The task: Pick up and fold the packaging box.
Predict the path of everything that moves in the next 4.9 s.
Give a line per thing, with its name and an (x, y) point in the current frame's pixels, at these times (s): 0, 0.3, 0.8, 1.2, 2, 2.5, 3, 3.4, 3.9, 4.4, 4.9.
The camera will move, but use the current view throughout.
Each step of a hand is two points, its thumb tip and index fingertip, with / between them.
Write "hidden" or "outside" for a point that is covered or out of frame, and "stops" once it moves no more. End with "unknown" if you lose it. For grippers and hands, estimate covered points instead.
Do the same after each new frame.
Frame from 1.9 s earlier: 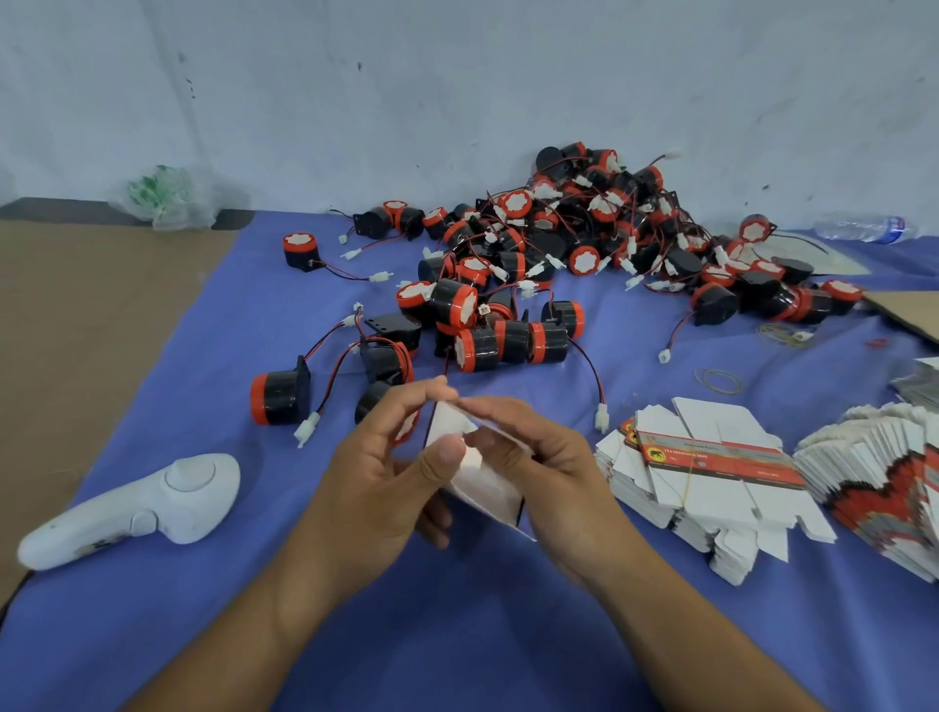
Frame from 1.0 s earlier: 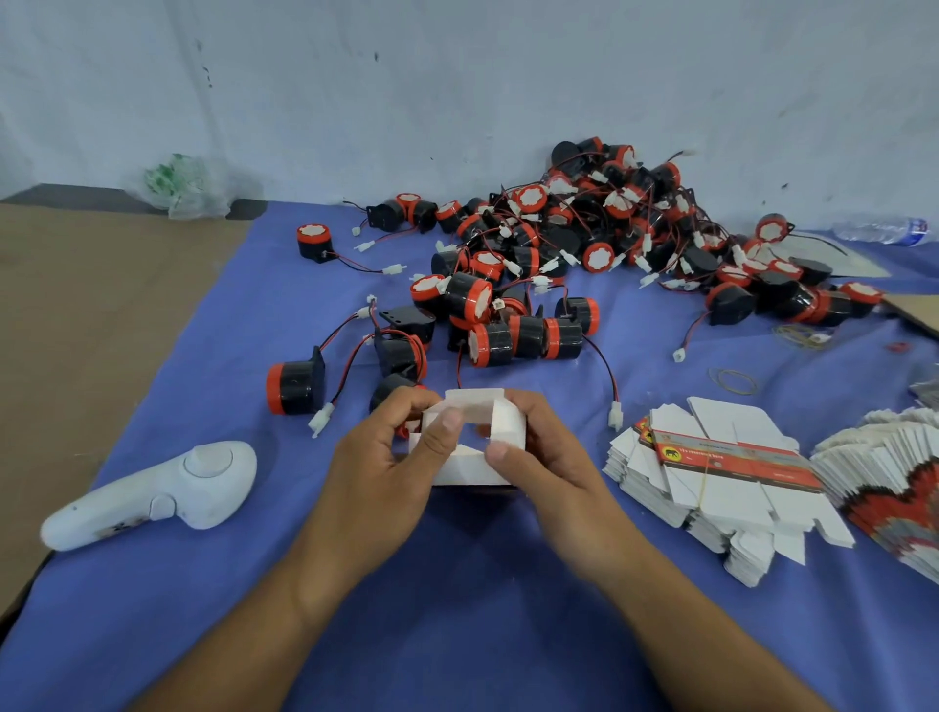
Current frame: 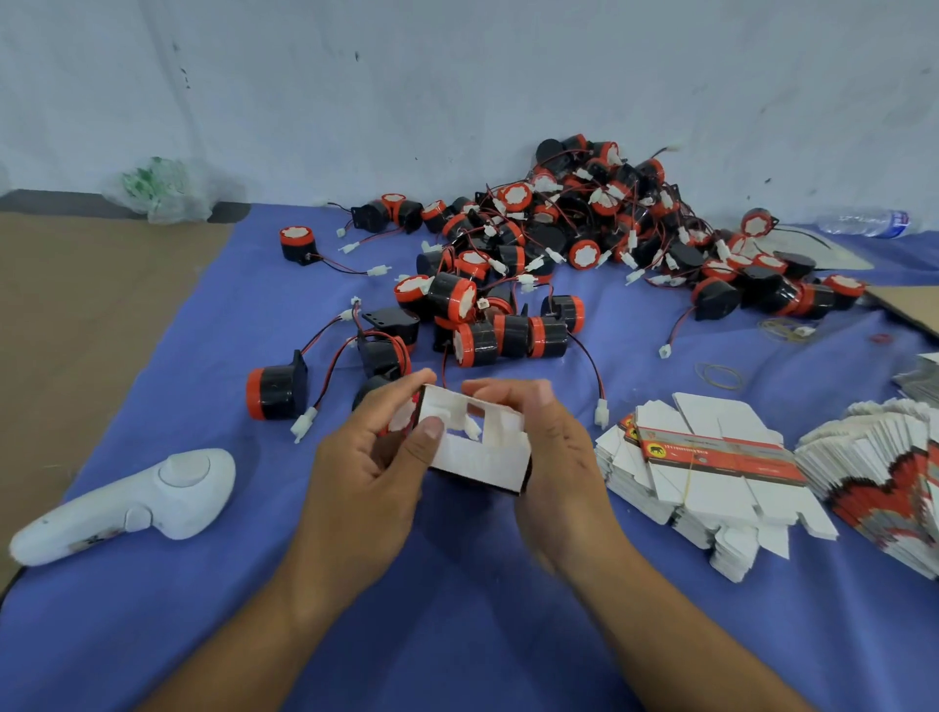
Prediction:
red and white packaging box: (474, 439) (460, 441) (451, 455) (461, 454) (470, 451) (466, 458) (462, 466) (464, 463) (475, 420) (459, 445) (450, 434)
left hand: (435, 418)/(437, 373) (433, 425)/(437, 363) (497, 487)/(465, 387) (501, 502)/(459, 384) (483, 505)/(451, 400) (496, 491)/(448, 393) (497, 510)/(455, 395) (506, 504)/(458, 398) (459, 437)/(460, 414) (397, 435)/(426, 402) (439, 435)/(426, 408)
right hand: (507, 390)/(466, 400) (451, 434)/(445, 393) (454, 426)/(446, 397) (455, 444)/(450, 375) (448, 459)/(443, 407) (472, 441)/(455, 385) (472, 455)/(451, 406) (466, 451)/(448, 403) (454, 478)/(448, 393) (521, 427)/(537, 466) (527, 477)/(483, 466)

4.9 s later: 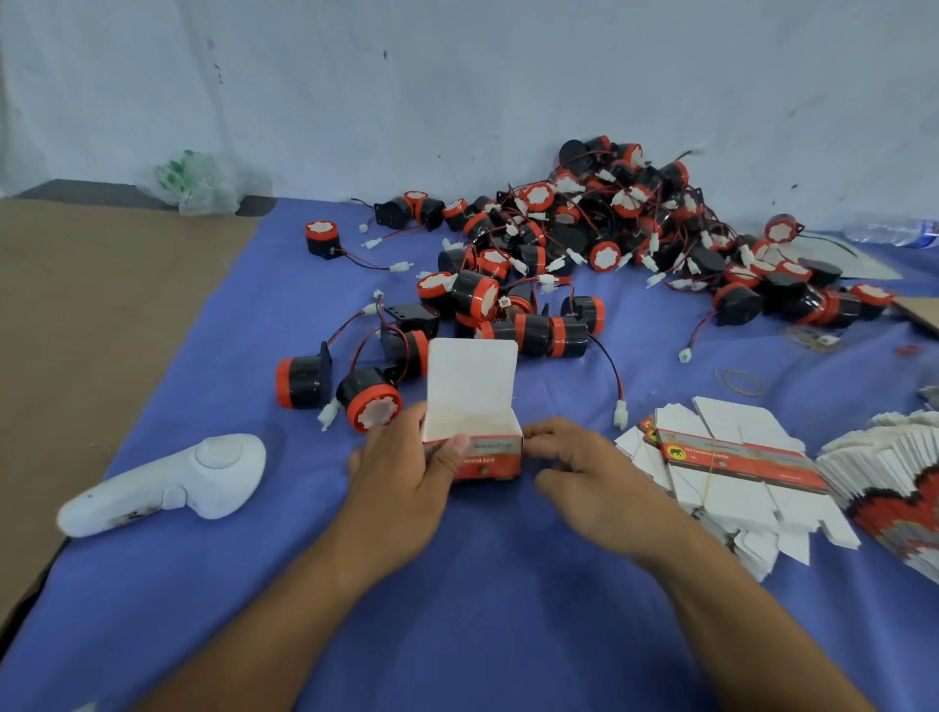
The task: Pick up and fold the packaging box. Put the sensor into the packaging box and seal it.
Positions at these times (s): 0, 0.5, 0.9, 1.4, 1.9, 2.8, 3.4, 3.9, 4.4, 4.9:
red and white packaging box: (472, 430) (500, 397) (506, 447) (495, 461) (497, 441) (522, 452) (514, 456) (514, 457) (514, 456) (530, 450)
black and red wired sensor: (368, 399) (354, 397) (442, 250) (513, 432) (503, 463) (525, 465) (525, 469) (513, 477) (530, 467) (546, 457)
left hand: (463, 431)/(450, 404) (462, 477)/(449, 462) (507, 489)/(470, 430) (513, 489)/(483, 421) (505, 491)/(481, 418) (492, 443)/(500, 452) (506, 476)/(493, 486) (525, 493)/(502, 446) (525, 502)/(472, 414) (519, 480)/(518, 466)
right hand: (547, 475)/(504, 462) (349, 397)/(374, 382) (453, 288)/(413, 211) (528, 447)/(484, 412) (521, 473)/(493, 485) (517, 427)/(531, 441) (539, 454)/(504, 448) (514, 471)/(496, 472) (513, 483)/(490, 498) (540, 483)/(541, 477)

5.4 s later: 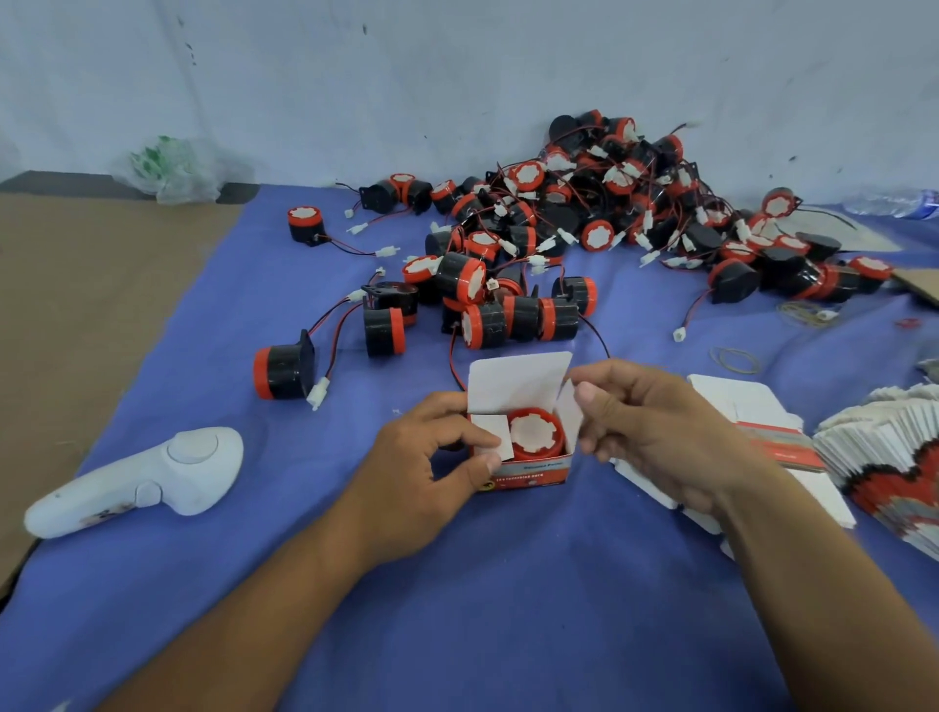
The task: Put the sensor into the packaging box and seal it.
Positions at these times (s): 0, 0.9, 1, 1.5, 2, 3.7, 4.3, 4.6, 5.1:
red and white packaging box: (521, 440) (504, 444) (505, 446) (496, 450) (495, 454) (490, 440) (471, 426) (497, 433) hidden
left hand: (494, 452)/(498, 443) (477, 455)/(500, 419) (486, 468)/(504, 416) (472, 428)/(498, 398) (490, 465)/(450, 351) (457, 453)/(446, 445) (470, 429)/(463, 399) (481, 438)/(481, 396) unknown
right hand: (574, 392)/(556, 391) (516, 466)/(494, 416) (515, 462)/(495, 413) (517, 430)/(494, 404) (514, 428)/(489, 399) (503, 455)/(485, 435) (492, 415)/(474, 386) (488, 438)/(495, 388) unknown

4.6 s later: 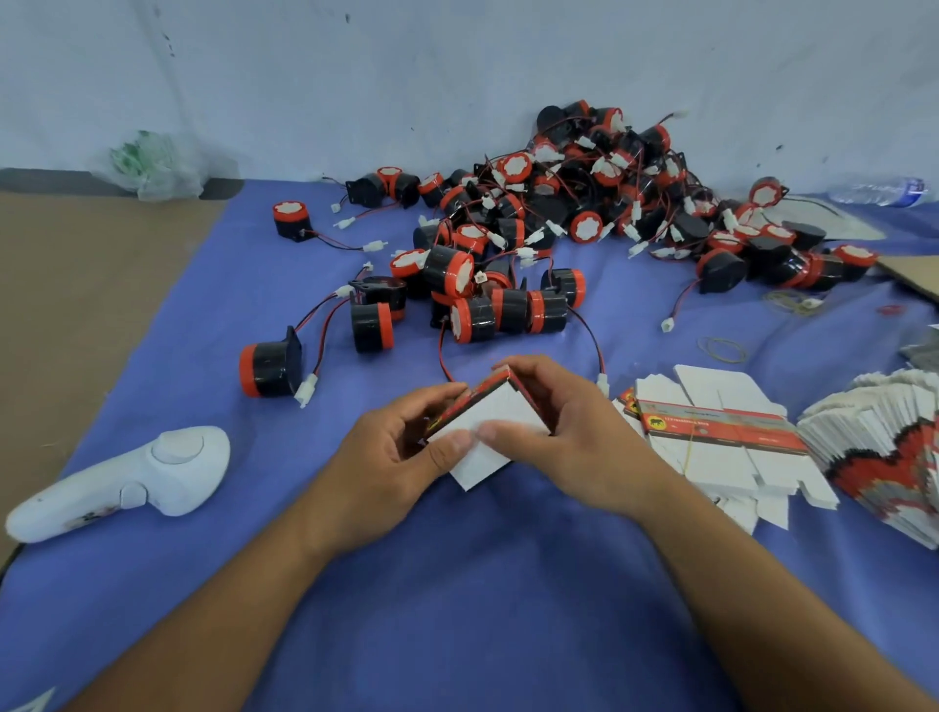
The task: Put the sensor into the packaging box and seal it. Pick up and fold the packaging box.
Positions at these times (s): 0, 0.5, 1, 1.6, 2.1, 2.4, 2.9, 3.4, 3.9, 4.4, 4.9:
red and white packaging box: (722, 429) (722, 429) (722, 429) (764, 414) (775, 441) (813, 413) (842, 386) (432, 387) (450, 387) (436, 388) (478, 390)

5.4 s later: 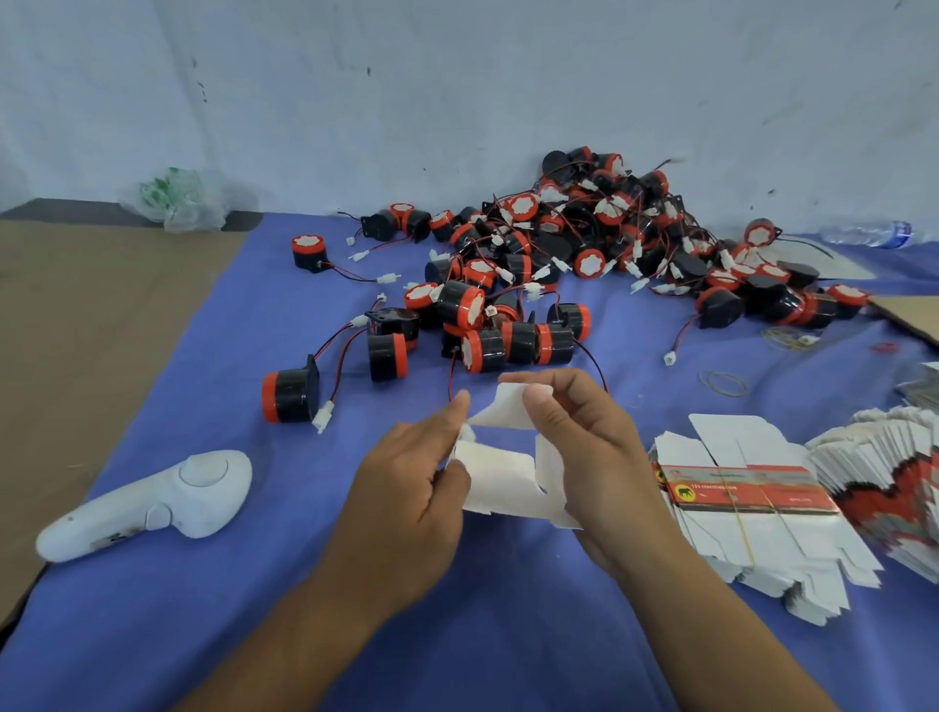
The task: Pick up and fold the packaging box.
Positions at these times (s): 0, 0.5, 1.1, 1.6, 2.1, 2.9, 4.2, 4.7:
red and white packaging box: (514, 458) (438, 505) (448, 500) (518, 458) (489, 463) (480, 427) (482, 439) (482, 437)
left hand: (454, 455)/(471, 384) (383, 417)/(426, 412) (399, 409)/(426, 424) (460, 437)/(480, 369) (474, 431)/(490, 417) (526, 493)/(476, 377) (515, 471)/(444, 389) (515, 460)/(444, 383)
right hand: (523, 386)/(507, 394) (448, 489)/(427, 429) (436, 522)/(437, 413) (502, 422)/(478, 410) (493, 412)/(450, 405) (503, 395)/(462, 400) (501, 410)/(483, 370) (495, 411)/(472, 372)

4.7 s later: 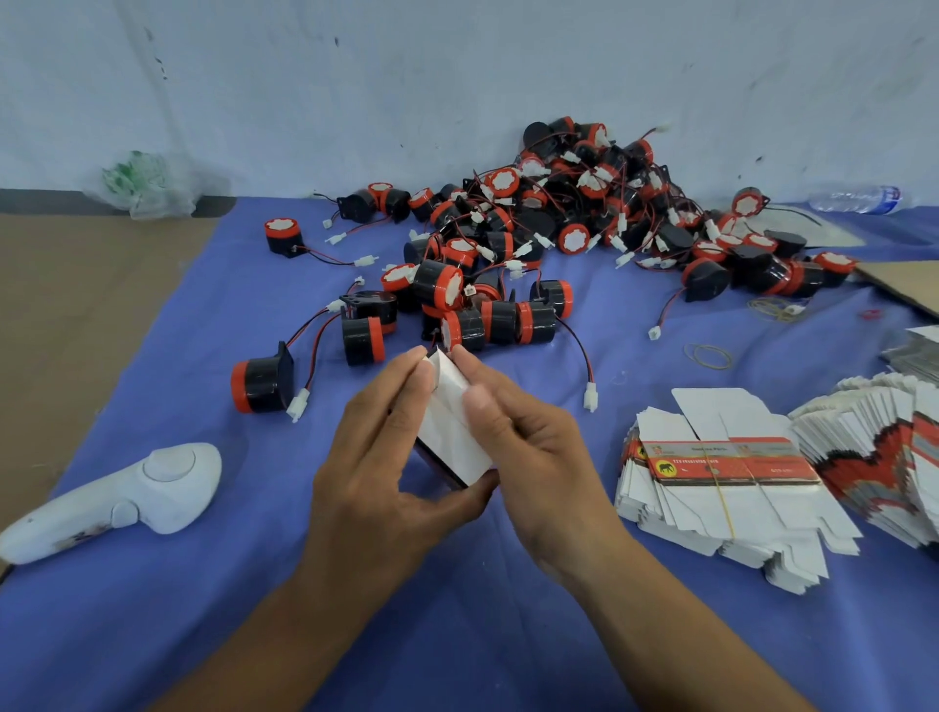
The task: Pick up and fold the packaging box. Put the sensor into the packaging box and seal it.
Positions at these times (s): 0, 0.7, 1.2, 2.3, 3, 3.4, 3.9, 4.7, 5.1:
red and white packaging box: (453, 420) (469, 396) (458, 426) (448, 427) (457, 435) (454, 436) (444, 429) (466, 447) (460, 436)
black and red wired sensor: (464, 329) (464, 329) (464, 329) (470, 313) (634, 288) (472, 381) (432, 431) (448, 428) (453, 435)
left hand: (488, 443)/(412, 366) (428, 410)/(429, 362) (434, 429)/(395, 432) (456, 479)/(415, 430) (466, 488)/(433, 431) (467, 487)/(452, 428) (460, 484)/(444, 429) (472, 493)/(452, 419) (464, 474)/(423, 400)
right hand: (466, 392)/(442, 353) (451, 472)/(398, 381) (522, 406)/(513, 409) (468, 318)/(479, 328) (643, 286)/(598, 272) (487, 408)/(455, 355) (439, 454)/(451, 430) (502, 390)/(514, 373) (481, 408)/(482, 319)

